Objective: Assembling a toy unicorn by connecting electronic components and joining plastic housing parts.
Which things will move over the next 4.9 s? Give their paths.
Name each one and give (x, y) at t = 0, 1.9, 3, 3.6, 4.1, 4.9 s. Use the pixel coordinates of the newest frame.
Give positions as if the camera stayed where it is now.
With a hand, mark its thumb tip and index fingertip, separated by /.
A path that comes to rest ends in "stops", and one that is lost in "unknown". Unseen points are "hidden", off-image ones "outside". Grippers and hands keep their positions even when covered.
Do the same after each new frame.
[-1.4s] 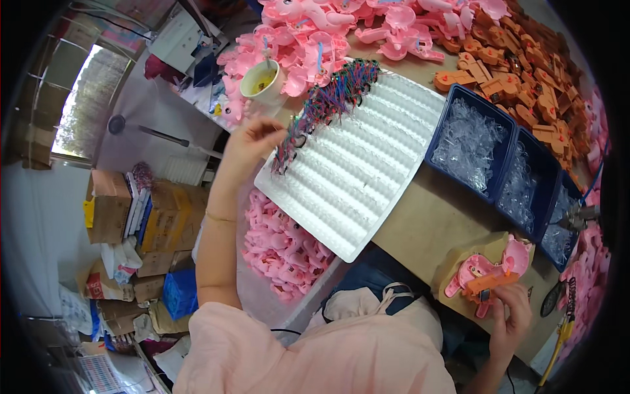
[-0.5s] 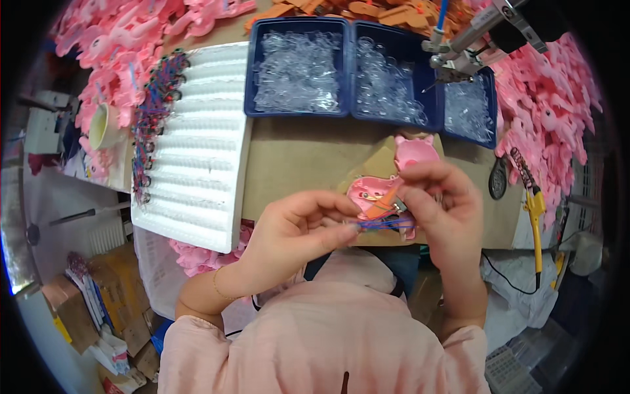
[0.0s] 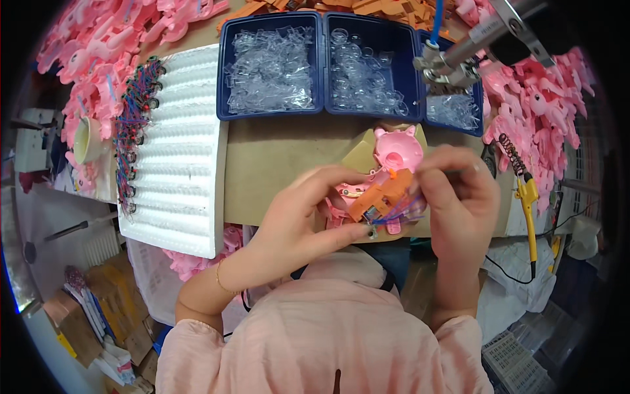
wire harness with small speaker and switch: (391, 217) (340, 244) (333, 176) (329, 189) (327, 183) (329, 189)
yellow soldering gun: (527, 192) (527, 192) (527, 192) (527, 192) (535, 224) (416, 290)
left hand: (361, 214)/(362, 185) (316, 264)/(319, 252) (339, 193)/(339, 183) (333, 209)/(335, 202) (349, 218)/(349, 212) (357, 221)/(353, 220)
right hand: (420, 173)/(420, 163) (347, 229)/(340, 221) (390, 189)/(406, 143) (515, 221)/(526, 214) (540, 231)/(549, 217) (406, 325)/(436, 304)

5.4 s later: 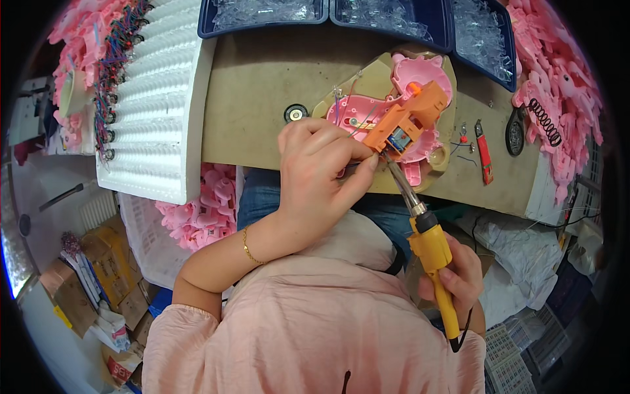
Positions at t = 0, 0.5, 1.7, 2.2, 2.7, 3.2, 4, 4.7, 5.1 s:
wire harness with small speaker and switch: (334, 118) (336, 118) (342, 111) (342, 109) (343, 110) (342, 114) stops
yellow soldering gun: (429, 246) (430, 250) (478, 235) (470, 235) (487, 235) (508, 232) (466, 248) (462, 248) (439, 253)
left hand: (369, 163)/(364, 161) (372, 163)/(364, 162) (373, 155)/(375, 146) (372, 156)/(375, 147) (376, 159)/(377, 147) (377, 173)/(378, 166) (376, 167)/(375, 159) stops
right hand: (425, 278)/(440, 242) (413, 279)/(438, 261) (455, 282)/(503, 244) (448, 284)/(494, 253) (459, 287)/(510, 249) (492, 294)/(521, 246) (435, 298)/(486, 263) (433, 293)/(478, 260) (434, 286)/(430, 236)

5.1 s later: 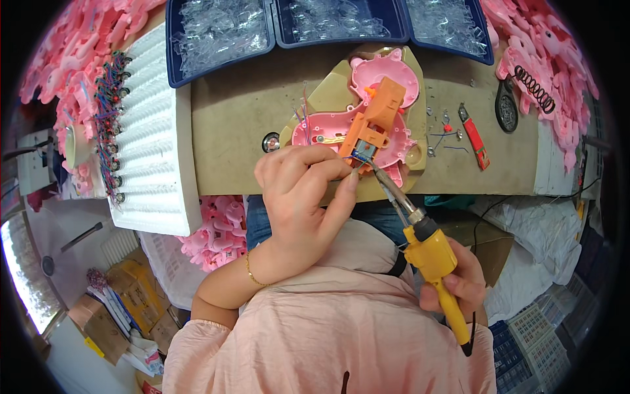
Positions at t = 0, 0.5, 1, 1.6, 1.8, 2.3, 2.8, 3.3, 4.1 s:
orange plastic gearbox: (373, 122) (373, 122) (373, 122) (373, 122) (393, 90) (352, 127) (348, 121) stops
wire harness with small speaker and switch: (306, 134) (308, 133) (306, 133) (307, 148) (307, 148) (303, 137) (300, 126) (296, 125) (288, 131)
yellow soldering gun: (430, 254) (435, 252) (479, 235) (516, 224) (520, 210) (501, 194) (468, 231) (437, 237) (541, 195)
left hand: (347, 178)/(344, 171) (350, 176)/(345, 172) (341, 177)/(343, 164) (349, 213)/(364, 198) (388, 148)/(402, 131) (347, 149)/(346, 141) (366, 158)/(359, 156) (365, 157)/(358, 156) (351, 162)/(345, 157)
right hand: (434, 287)/(425, 235) (419, 290)/(456, 252) (459, 286)/(508, 253) (511, 261)/(537, 237) (518, 247)/(539, 223) (506, 239)/(528, 202) (459, 275)/(503, 226) (439, 272)/(441, 218) (544, 230)/(560, 209)

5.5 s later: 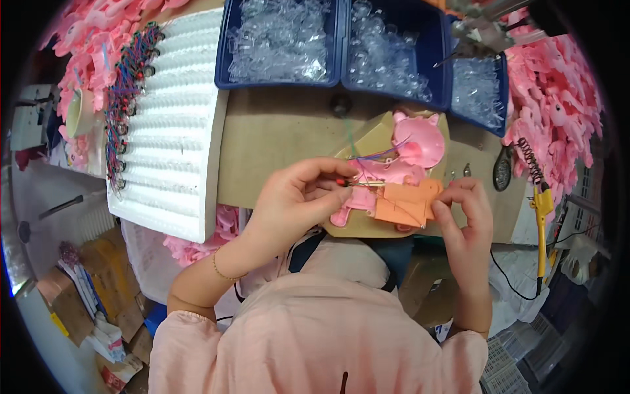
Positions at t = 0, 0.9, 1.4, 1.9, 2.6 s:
orange plastic gearbox: (407, 203) (362, 214) stops
left hand: (346, 193)/(347, 171) (320, 207)/(326, 197) (318, 210)/(330, 186) (315, 210)/(331, 183) (310, 215)/(332, 185)
right hand: (439, 210)/(445, 198) (364, 198)/(363, 187) (360, 199)/(366, 191) (357, 199)/(360, 184) (352, 182)/(347, 156)

